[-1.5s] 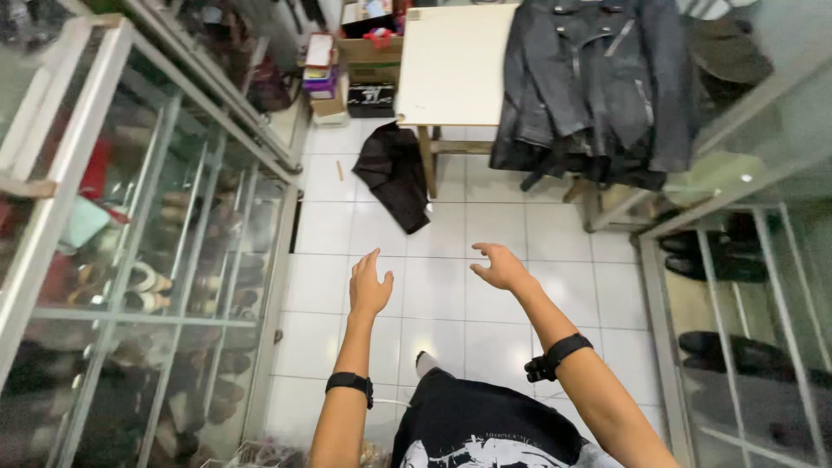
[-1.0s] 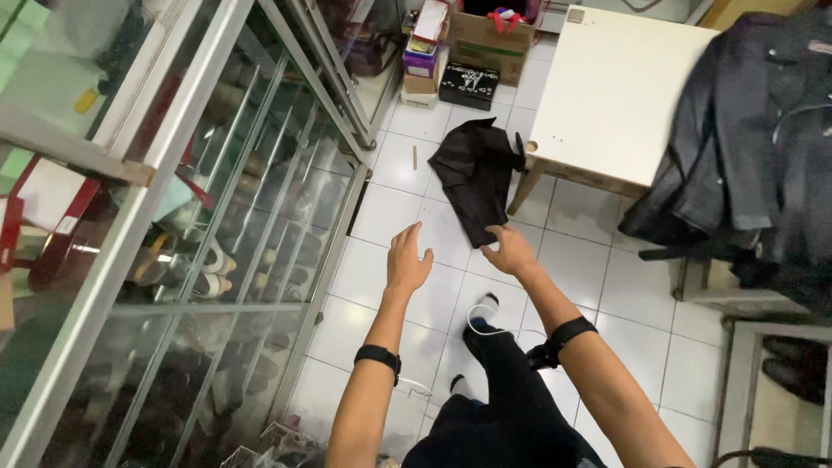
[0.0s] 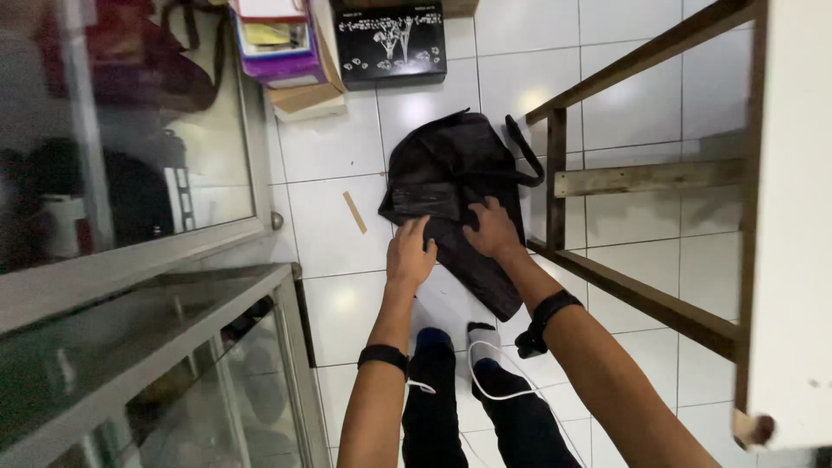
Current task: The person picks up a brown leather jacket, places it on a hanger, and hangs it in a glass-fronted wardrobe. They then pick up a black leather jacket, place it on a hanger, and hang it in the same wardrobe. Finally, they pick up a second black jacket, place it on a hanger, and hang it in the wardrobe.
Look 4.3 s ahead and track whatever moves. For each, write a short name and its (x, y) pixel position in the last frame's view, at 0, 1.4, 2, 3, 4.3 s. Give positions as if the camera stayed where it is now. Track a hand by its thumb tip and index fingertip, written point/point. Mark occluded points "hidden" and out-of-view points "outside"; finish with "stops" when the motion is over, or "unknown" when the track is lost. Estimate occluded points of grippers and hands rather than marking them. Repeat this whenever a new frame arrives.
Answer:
brown leather jacket: (458, 195) (454, 273) (469, 268) outside outside
left hand: (432, 241)/(425, 216) (430, 286)/(426, 255) outside unknown
right hand: (466, 231)/(473, 204) (498, 352)/(488, 332) (559, 292)/(628, 168) unknown

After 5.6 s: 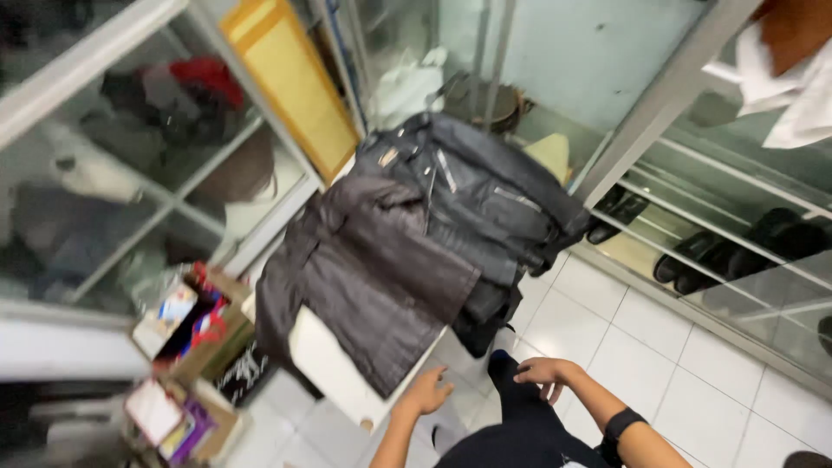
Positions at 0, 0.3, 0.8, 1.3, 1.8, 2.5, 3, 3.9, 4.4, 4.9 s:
brown leather jacket: (368, 279) (368, 279) (368, 279) (368, 279) (368, 279) (368, 279) (368, 279) (368, 279) (356, 252) (332, 255)
black clothes hanger: hidden hidden outside outside outside (513, 118) (405, 251) (363, 181) (360, 180) (328, 193)
left hand: (451, 387)/(443, 366) (534, 273)/(536, 247) outside outside outside (433, 180)/(433, 171) (341, 317)/(353, 307) (342, 259)/(324, 250) (303, 232)/(292, 234) (274, 249)/(257, 251)
right hand: (515, 379)/(518, 368) (563, 220)/(555, 208) outside outside outside (507, 134)/(521, 104) (429, 251)/(427, 230) (392, 190)/(390, 170) (388, 191)/(383, 172) (357, 199)/(347, 182)

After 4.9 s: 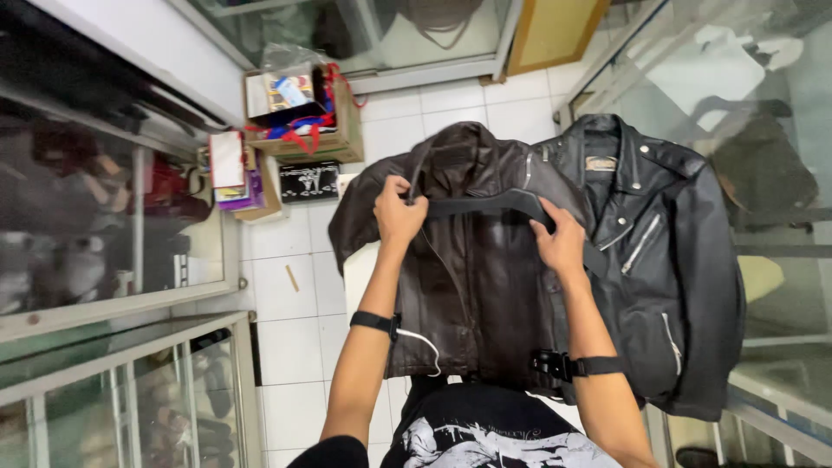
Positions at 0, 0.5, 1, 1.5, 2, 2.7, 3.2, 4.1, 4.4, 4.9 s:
brown leather jacket: (462, 260) (442, 323) (439, 348) (444, 335) (438, 351) (412, 407) (389, 406) (364, 416) stops
black clothes hanger: (516, 200) (389, 351) (361, 434) (341, 344) (319, 354) (276, 416) (314, 333) (323, 330) stops
left hand: (418, 195)/(403, 183) (427, 263)/(401, 200) (437, 257)/(430, 242) (385, 250)/(379, 241) (369, 251)/(363, 243) (377, 248)/(370, 240) (407, 206)/(389, 198) (436, 287)/(390, 255) (451, 315)/(414, 267) (456, 342)/(460, 298)
right hand: (532, 223)/(542, 198) (459, 241)/(456, 216) (449, 266)/(446, 243) (488, 220)/(492, 208) (493, 214)/(497, 208) (519, 212)/(524, 200) (450, 270)/(452, 238) (462, 318)/(468, 290) (470, 329)/(464, 293) (478, 341)/(473, 313)

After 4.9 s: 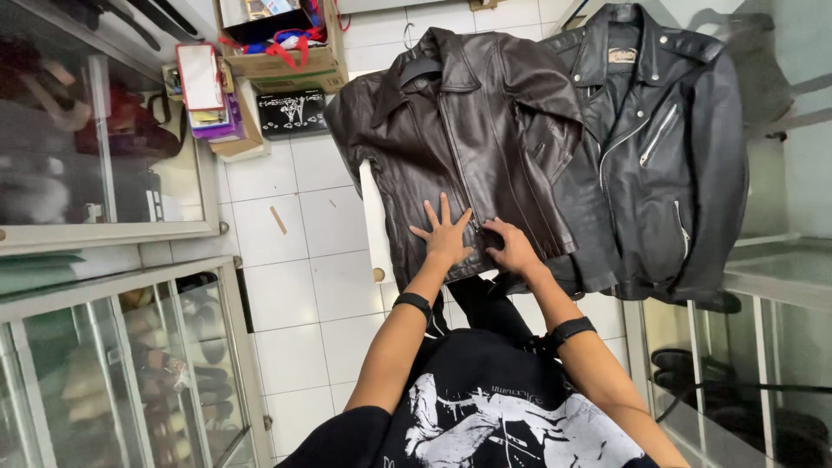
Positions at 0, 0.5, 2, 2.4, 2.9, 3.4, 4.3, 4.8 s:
brown leather jacket: (455, 153) (463, 160) (443, 161) (434, 165) (426, 169) (423, 167) (426, 175) (421, 178)
left hand: (469, 253)/(471, 211) (477, 245)/(457, 222) (453, 225)/(450, 214) (449, 223)/(447, 214) (452, 228)/(448, 215) (453, 232)/(448, 210) (456, 239)/(451, 210) (448, 225)/(438, 200)
right hand: (490, 251)/(485, 223) (479, 238)/(484, 217) (462, 225)/(460, 212) (460, 226)/(459, 213) (457, 224)/(456, 212) (457, 225)/(454, 215) (459, 221)/(457, 209) (454, 218)/(451, 213)

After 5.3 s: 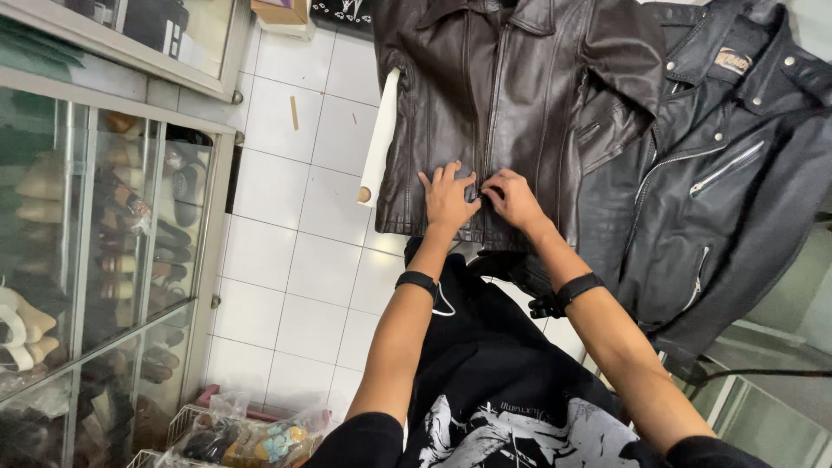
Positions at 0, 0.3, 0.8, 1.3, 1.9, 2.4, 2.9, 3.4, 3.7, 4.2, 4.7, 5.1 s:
left hand: (478, 202)/(474, 175) (478, 201)/(475, 175) (476, 202)/(478, 190) (478, 206)/(480, 192) (475, 197)/(470, 176) (474, 199)/(481, 176) (488, 193)/(488, 197) (485, 204)/(488, 189) (484, 181)/(484, 175) (490, 186)/(481, 178) (496, 196)/(488, 195) (497, 203)/(500, 192)
right hand: (486, 191)/(484, 186) (485, 185)/(484, 181) (485, 187)/(487, 181) (488, 186)/(489, 181) (490, 201)/(492, 196) (495, 200)/(501, 196) (483, 210)/(492, 198) (493, 214)/(496, 209) (494, 221)/(500, 209) (490, 228)/(496, 211) (489, 228)/(496, 214) (500, 210)/(505, 197)

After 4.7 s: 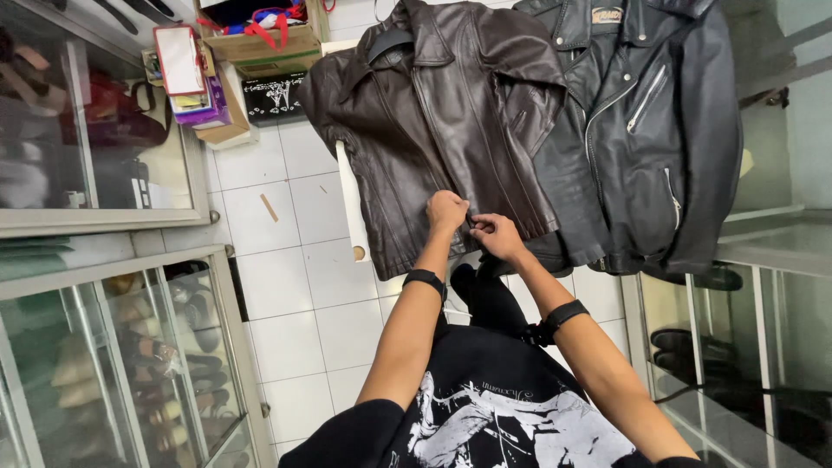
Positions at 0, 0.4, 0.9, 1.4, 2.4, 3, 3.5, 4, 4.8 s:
left hand: (468, 201)/(461, 203) (471, 208)/(470, 196) (451, 204)/(436, 190) (443, 207)/(440, 195) (447, 208)/(442, 204) (445, 209)/(441, 199) (448, 209)/(442, 200) (445, 206)/(440, 200) (417, 208)/(421, 206)
right hand: (472, 233)/(474, 217) (475, 214)/(476, 201) (474, 212)/(479, 204) (453, 204)/(458, 199) (456, 206)/(458, 202) (455, 204)/(457, 201) (455, 203)/(458, 201) (466, 202)/(468, 194) (476, 201)/(476, 191)

